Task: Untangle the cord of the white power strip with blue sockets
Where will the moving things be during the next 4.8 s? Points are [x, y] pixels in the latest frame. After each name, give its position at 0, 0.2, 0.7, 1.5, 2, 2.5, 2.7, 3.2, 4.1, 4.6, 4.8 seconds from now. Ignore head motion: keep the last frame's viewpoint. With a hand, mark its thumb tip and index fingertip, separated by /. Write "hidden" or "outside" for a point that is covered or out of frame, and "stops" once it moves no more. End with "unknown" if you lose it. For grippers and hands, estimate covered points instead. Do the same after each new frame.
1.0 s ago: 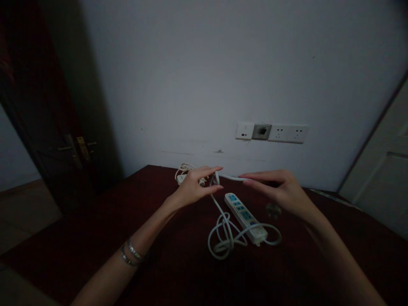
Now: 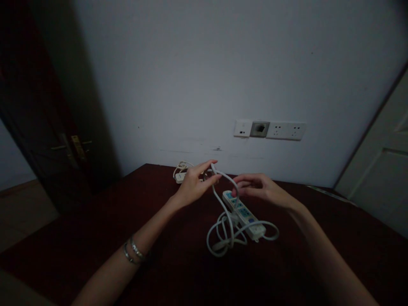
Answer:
left hand: [220, 177]/[218, 162] [215, 171]/[213, 159] [209, 169]/[206, 154] [227, 200]/[227, 185] [224, 187]/[222, 172] [229, 196]/[230, 174] [232, 197]/[231, 171] [223, 181]/[217, 165] [211, 179]/[209, 166] [197, 156]/[198, 150] [215, 151]/[216, 145]
right hand: [239, 193]/[232, 189] [237, 206]/[226, 196] [239, 195]/[234, 194] [233, 191]/[229, 186] [239, 183]/[234, 179] [233, 180]/[234, 180] [229, 177]/[231, 179] [223, 188]/[222, 170] [238, 185]/[235, 172] [238, 190]/[232, 180] [227, 180]/[220, 168]

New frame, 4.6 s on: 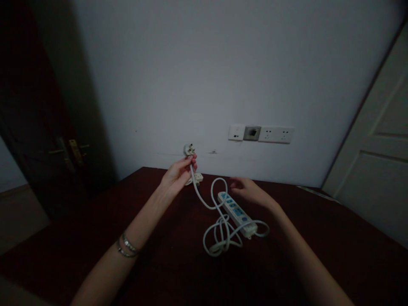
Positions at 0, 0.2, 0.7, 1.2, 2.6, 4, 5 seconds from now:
white power strip with blue sockets and cord: [235, 213] [237, 215] [241, 226] [247, 234] [246, 231] [241, 232] [239, 228]
left hand: [194, 159]/[194, 154] [209, 154]/[210, 149] [226, 144]/[245, 162] [235, 206]/[228, 230] [215, 216]/[222, 207] [211, 203]/[214, 201] [213, 209]/[214, 217]
right hand: [232, 190]/[227, 181] [221, 181]/[215, 170] [241, 116]/[236, 119] [371, 50]/[359, 48] [293, 137]/[300, 140] [231, 204]/[234, 206] [238, 210]/[230, 207]

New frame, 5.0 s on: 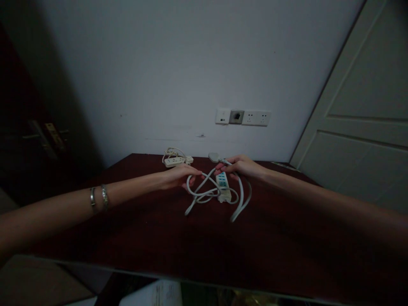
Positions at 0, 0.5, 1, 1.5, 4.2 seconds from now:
left hand: [202, 174]/[203, 181] [201, 167]/[206, 173] [212, 164]/[207, 176] [207, 167]/[207, 182] [170, 46]/[167, 51]
right hand: [222, 171]/[216, 170] [219, 180]/[215, 183] [212, 175]/[211, 172] [208, 168]/[212, 177] [214, 147]/[210, 146]

